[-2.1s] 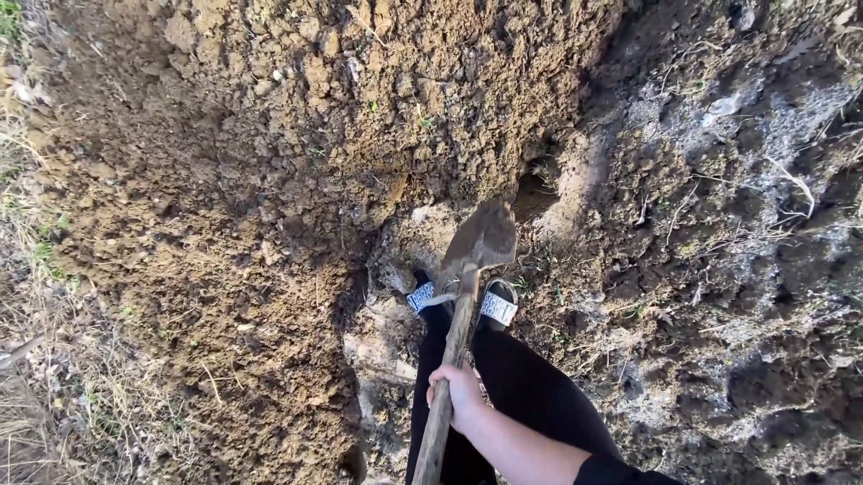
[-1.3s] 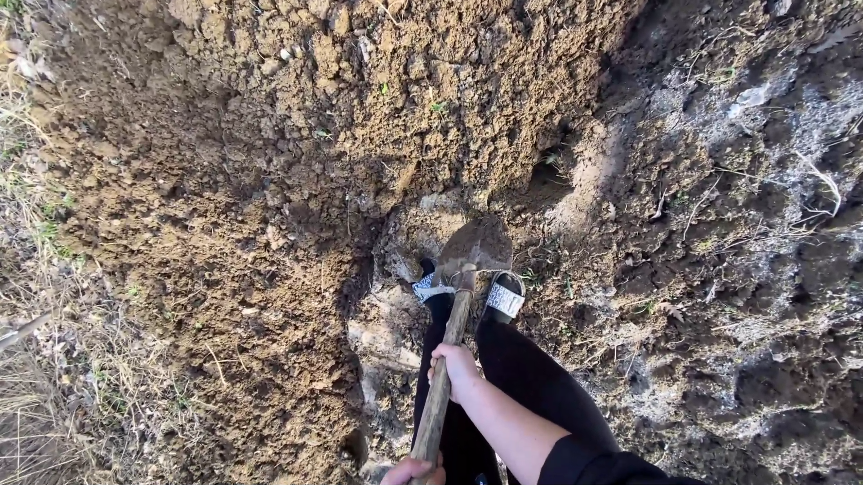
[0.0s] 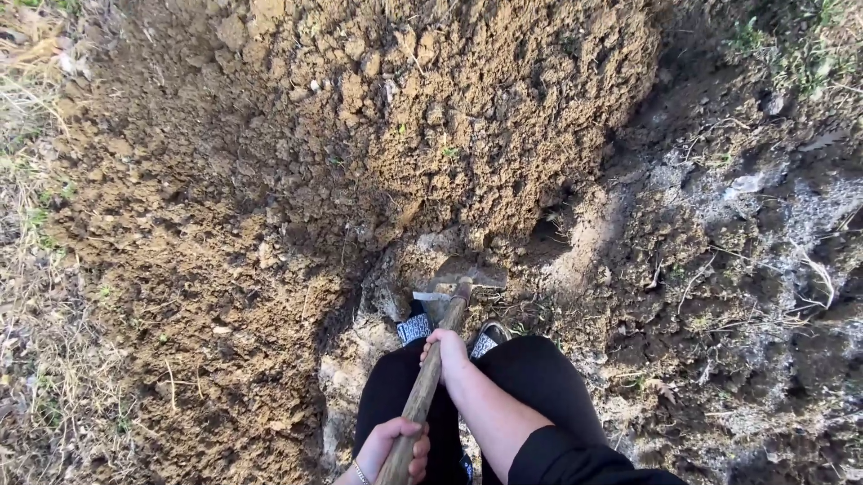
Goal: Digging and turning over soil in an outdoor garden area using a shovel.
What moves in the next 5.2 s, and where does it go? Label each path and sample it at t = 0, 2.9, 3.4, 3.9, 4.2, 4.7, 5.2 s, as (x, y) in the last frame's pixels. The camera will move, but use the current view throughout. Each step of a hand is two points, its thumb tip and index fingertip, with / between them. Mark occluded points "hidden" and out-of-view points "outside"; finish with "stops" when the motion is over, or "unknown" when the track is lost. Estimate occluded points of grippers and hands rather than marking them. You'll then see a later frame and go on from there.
wooden-handled shovel: (445, 331) (399, 431) (400, 424) (373, 418) (378, 418) (401, 428) (379, 435)
right hand: (428, 341)/(430, 345) outside/(392, 480) (389, 463)/(402, 452) (360, 449)/(365, 444) (366, 447)/(376, 436) (392, 450)/(406, 440) (375, 457)/(382, 451)

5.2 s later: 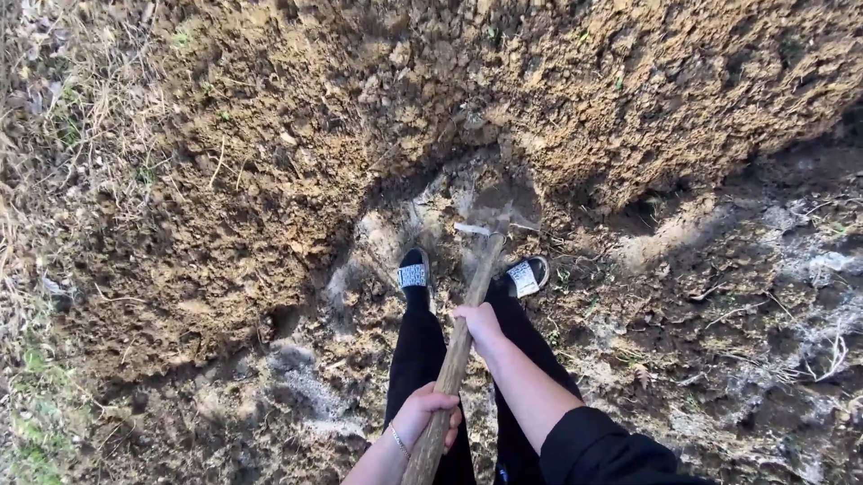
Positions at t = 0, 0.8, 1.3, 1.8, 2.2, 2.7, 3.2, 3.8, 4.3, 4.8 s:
wooden-handled shovel: (473, 298) (431, 299) (408, 307) (411, 304) (420, 296) (441, 255) (445, 239) (449, 245) (437, 256) (431, 270)
left hand: (458, 398)/(452, 393) (396, 390)/(398, 392) (347, 427)/(351, 428) (347, 425)/(348, 421) (361, 419)/(367, 412) (401, 363)/(402, 358) (413, 338)/(411, 337) (406, 354)/(395, 343) (384, 353)/(375, 344) (375, 362)/(369, 352)
right hand: (455, 313)/(462, 311) (413, 310)/(423, 309) (387, 321)/(389, 325) (392, 316)/(398, 319) (399, 310)/(401, 313) (424, 268)/(427, 272) (428, 254)/(436, 254) (431, 259)/(442, 257) (438, 233)/(451, 236) (428, 248)/(432, 244)

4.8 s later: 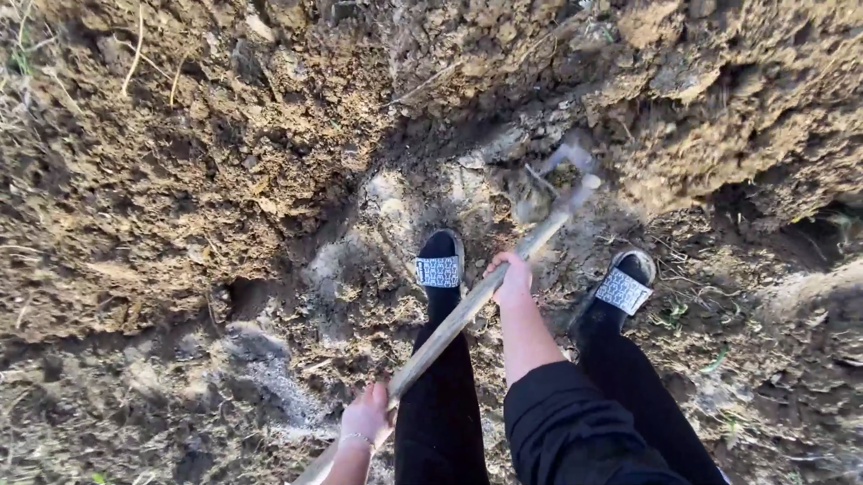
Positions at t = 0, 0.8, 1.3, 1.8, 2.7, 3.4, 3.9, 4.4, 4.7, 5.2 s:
wooden-handled shovel: (488, 286) (586, 258) (494, 232) (499, 355) (543, 250) (552, 250) (601, 312) (555, 254) (573, 350) (616, 388)
left hand: (391, 408)/(382, 389) (399, 443)/(406, 421) outside/(406, 444) unknown
right hand: (495, 258)/(499, 251) (520, 285)/(565, 278) (461, 265)/(480, 249) (463, 383)/(470, 377) (510, 260)/(514, 261) (514, 259)/(519, 265) (562, 328)/(582, 306) (518, 277)/(541, 243) (533, 388)/(553, 340) (574, 403)/(584, 396)

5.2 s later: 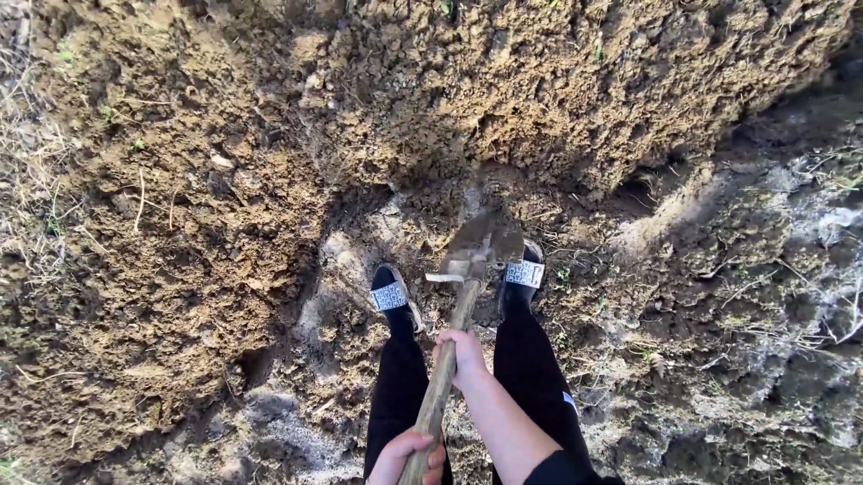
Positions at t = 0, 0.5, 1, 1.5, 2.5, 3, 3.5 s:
wooden-handled shovel: (460, 321) (477, 282) (478, 274) (474, 277) (461, 262) (458, 260) (484, 290)
left hand: (432, 436)/(438, 429) (463, 381)/(467, 378) (468, 362)/(471, 367) (460, 372)/(467, 360) (440, 371)/(440, 369) (434, 385)/(440, 384) (451, 414)/(451, 402)
right hand: (438, 337)/(448, 333) (459, 300)/(464, 303) (463, 290)/(462, 290) (458, 295)/(460, 295) (443, 277)/(449, 270) (438, 278)/(451, 264) (458, 302)/(469, 287)

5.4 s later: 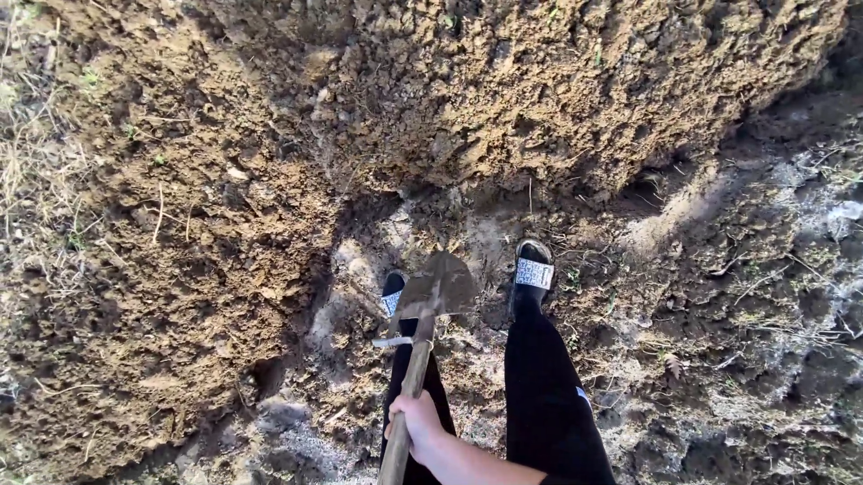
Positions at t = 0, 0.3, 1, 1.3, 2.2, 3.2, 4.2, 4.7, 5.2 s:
wooden-handled shovel: (417, 364) (402, 347) (404, 321) (401, 318) (405, 298) (394, 312) (423, 291) (429, 363) (417, 389)
right hand: (391, 409)/(400, 397) (384, 372)/(395, 358) (389, 338)/(390, 344) (389, 333)/(390, 338) (393, 314)/(393, 316) (382, 328)/(386, 319) (410, 305)/(428, 293) (413, 381)/(417, 380) (398, 407)/(404, 407)

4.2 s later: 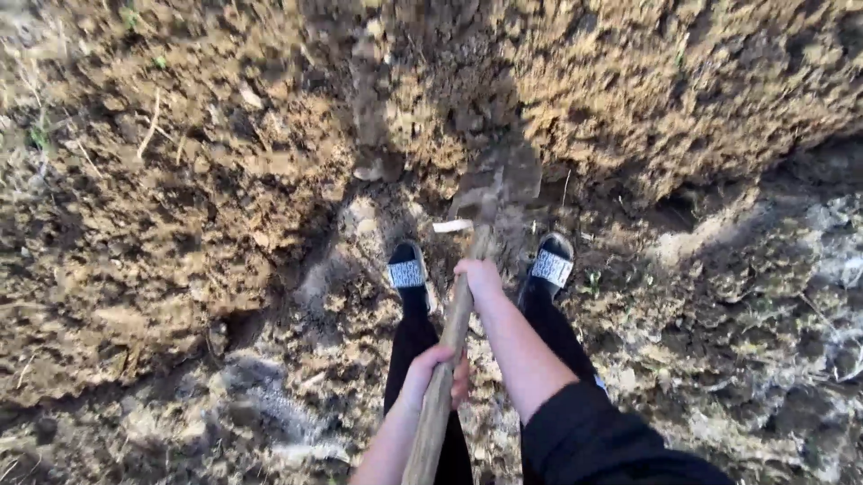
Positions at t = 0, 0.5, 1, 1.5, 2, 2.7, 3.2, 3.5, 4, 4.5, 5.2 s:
wooden-handled shovel: (472, 261) (465, 338) (451, 363) (459, 353) (472, 331) (466, 317) (452, 316) (457, 321) (498, 320) (513, 330) (492, 303)
left hand: (456, 350)/(462, 360) (438, 434)/(449, 444) outside outside (424, 479)/(410, 481) (453, 389)/(450, 398) (442, 380)/(432, 369) (448, 381)/(436, 371) (503, 380)/(485, 375) (528, 374)/(512, 371) (501, 366)/(492, 370)
right hand: (454, 274)/(469, 264) (444, 354)/(449, 354) (427, 378)/(434, 380) (433, 361)/(440, 365) (445, 340)/(449, 344) (440, 334)/(445, 329) (425, 336)/(438, 330) (429, 342)/(443, 337) (509, 332)/(515, 328) (546, 333)/(563, 330) (472, 315)/(481, 312)

